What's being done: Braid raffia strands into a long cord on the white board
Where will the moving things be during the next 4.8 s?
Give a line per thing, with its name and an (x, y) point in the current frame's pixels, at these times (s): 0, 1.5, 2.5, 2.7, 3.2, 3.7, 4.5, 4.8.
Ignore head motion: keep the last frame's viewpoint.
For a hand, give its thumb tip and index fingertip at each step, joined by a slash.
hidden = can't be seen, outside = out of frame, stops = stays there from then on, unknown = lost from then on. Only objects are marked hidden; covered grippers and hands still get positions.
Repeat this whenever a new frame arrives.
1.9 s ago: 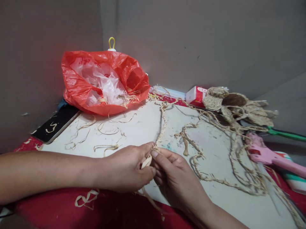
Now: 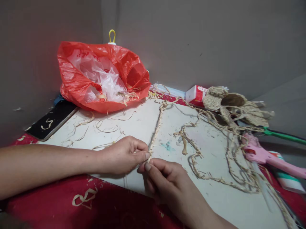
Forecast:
left hand: (152, 158)/(146, 169) (149, 154)/(141, 160) (150, 162)/(149, 175) (147, 161)/(147, 172) (144, 168)/(145, 170) (144, 170)/(150, 151) (150, 161)/(149, 171) (143, 158)/(143, 169)
right hand: (144, 162)/(148, 183) (140, 168)/(143, 175) (151, 164)/(151, 177) (147, 157)/(152, 175) (146, 159)/(159, 179) (144, 159)/(155, 172) (146, 156)/(149, 169) (145, 160)/(148, 171)

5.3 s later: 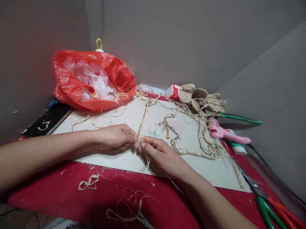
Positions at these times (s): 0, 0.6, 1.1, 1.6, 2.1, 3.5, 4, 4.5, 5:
braided raffia cord: (143, 122) (144, 123) (146, 123) (145, 123) (145, 122) (148, 120) (149, 119) stops
thin loose raffia strand: (75, 125) (75, 125) (75, 125) (75, 125) (75, 125) hidden hidden (110, 125) (113, 124)
left hand: (141, 142)/(137, 149) (140, 145)/(135, 153) (148, 142)/(136, 151) (146, 142)/(142, 152) (147, 146)/(146, 159) (123, 122)/(123, 125) (124, 125)/(125, 125) (124, 101)/(121, 107) (128, 101)/(128, 106)
right hand: (139, 145)/(139, 152) (141, 147)/(145, 161) (139, 155)/(137, 158) (136, 194)/(152, 206) (138, 141)/(142, 156) (149, 139)/(160, 150) stops

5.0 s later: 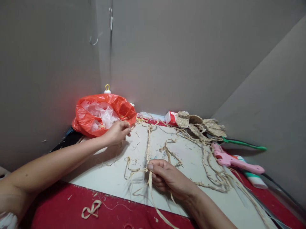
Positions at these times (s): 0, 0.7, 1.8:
thin loose raffia strand: (118, 149) (120, 146) (117, 156)
left hand: (131, 129)/(130, 133) (142, 131)/(141, 130) (136, 140)/(137, 147)
right hand: (147, 164)/(158, 176) (147, 165)/(157, 176) (139, 161)/(148, 175)

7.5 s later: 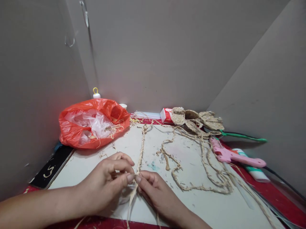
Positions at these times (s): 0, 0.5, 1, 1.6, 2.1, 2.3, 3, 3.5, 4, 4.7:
braided raffia cord: (142, 151) (140, 152) (139, 152) (135, 154) (137, 156) (137, 157) (140, 157) (139, 157) stops
thin loose raffia strand: (120, 194) (111, 213) (114, 214) hidden hidden hidden hidden hidden hidden hidden
left hand: (132, 180)/(133, 188) (133, 174)/(132, 181) (134, 180)/(137, 184) (127, 185)/(125, 189) (129, 186)/(128, 190) (129, 188)/(128, 192) (132, 201)/(134, 192) (126, 183)/(130, 183) (135, 192)/(140, 200) (131, 187)/(135, 197)
right hand: (134, 175)/(142, 190) (135, 175)/(142, 191) (134, 175)/(141, 192) (130, 181)/(139, 195) (129, 181)/(137, 202) (128, 182)/(132, 205) (128, 186)/(138, 206) (131, 183)/(143, 201) (130, 184)/(135, 200) (132, 187)/(136, 197)

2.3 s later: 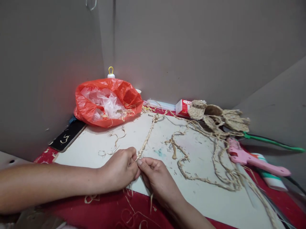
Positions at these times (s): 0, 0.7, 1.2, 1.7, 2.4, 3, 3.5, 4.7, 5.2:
left hand: (136, 163)/(135, 166) (137, 173)/(139, 167) (135, 158)/(138, 159) (141, 167)/(145, 174) (138, 162)/(140, 171) (144, 160)/(137, 169) (138, 162)/(132, 166) (149, 159)/(139, 170) (147, 162)/(148, 174)
right hand: (137, 157)/(138, 176) (136, 161)/(142, 178) (139, 159)/(148, 175) (137, 160)/(140, 174) (138, 163)/(141, 172) (142, 162)/(139, 171) (142, 160)/(146, 175) (125, 202)/(139, 216) (137, 163)/(133, 159)

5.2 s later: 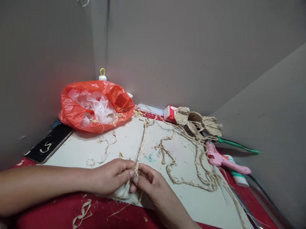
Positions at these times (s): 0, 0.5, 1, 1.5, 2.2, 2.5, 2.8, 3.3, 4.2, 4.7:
left hand: (140, 173)/(140, 186) (135, 177)/(133, 189) (130, 175)/(129, 185) (135, 177)/(140, 176) (133, 160)/(123, 172) (120, 138)/(117, 143) (131, 171)/(132, 180) (131, 171)/(133, 184) (134, 177)/(126, 185) (141, 176)/(128, 188)
right hand: (129, 175)/(125, 170) (138, 180)/(133, 190) (131, 170)/(136, 188) (132, 168)/(137, 186) (134, 169)/(132, 179) (134, 169)/(131, 180) (132, 170)/(137, 183) (131, 173)/(132, 186) (135, 176)/(140, 193) (134, 185)/(133, 198)

